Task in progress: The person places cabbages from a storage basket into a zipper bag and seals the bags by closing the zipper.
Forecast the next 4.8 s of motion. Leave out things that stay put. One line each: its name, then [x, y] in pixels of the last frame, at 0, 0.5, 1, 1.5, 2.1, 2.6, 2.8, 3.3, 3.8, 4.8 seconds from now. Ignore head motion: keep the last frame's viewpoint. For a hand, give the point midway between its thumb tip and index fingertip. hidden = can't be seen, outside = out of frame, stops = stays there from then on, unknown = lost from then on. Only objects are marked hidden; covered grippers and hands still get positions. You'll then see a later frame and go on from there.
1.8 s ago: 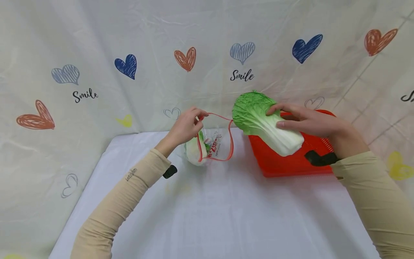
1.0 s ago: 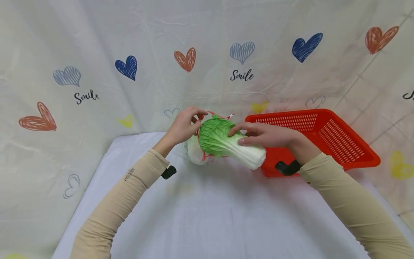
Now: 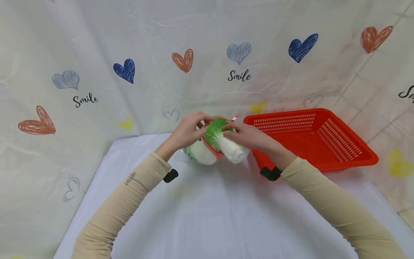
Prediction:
toy napa cabbage: [224, 140] [217, 140] [216, 137] [214, 137] [211, 139] [209, 142] [208, 143] [204, 140] [211, 140] [212, 135]
clear Toy Story bag with red zipper: [204, 145] [206, 144] [206, 145] [205, 144] [205, 144] [204, 144] [204, 145] [201, 139] [208, 140] [212, 136]
toy napa cabbage: [199, 153] [197, 153] [198, 154] [196, 153] [191, 151] [189, 151] [189, 152] [192, 154] [202, 156] [201, 151]
left hand: [215, 125] [212, 121] [215, 125] [213, 125] [206, 121] [206, 119] [204, 119] [196, 105] [185, 123] [184, 141]
right hand: [229, 132] [226, 139] [224, 136] [223, 137] [232, 126] [231, 135] [229, 136] [233, 122] [241, 114] [245, 111]

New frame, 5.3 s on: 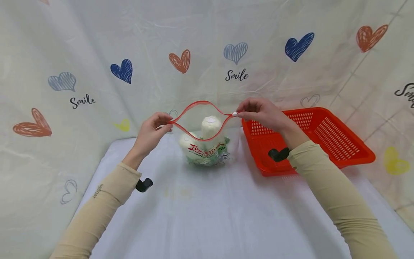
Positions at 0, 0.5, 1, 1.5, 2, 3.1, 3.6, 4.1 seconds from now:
toy napa cabbage: [212, 132] [224, 131] [226, 137] [226, 141] stops
toy napa cabbage: [192, 147] [194, 142] [194, 145] [194, 149] [194, 149] [197, 158] [199, 160] [198, 154]
left hand: [176, 121] [172, 117] [171, 114] [177, 119] [179, 114] [244, 109] [247, 114] [236, 116]
right hand: [243, 114] [250, 106] [253, 108] stops

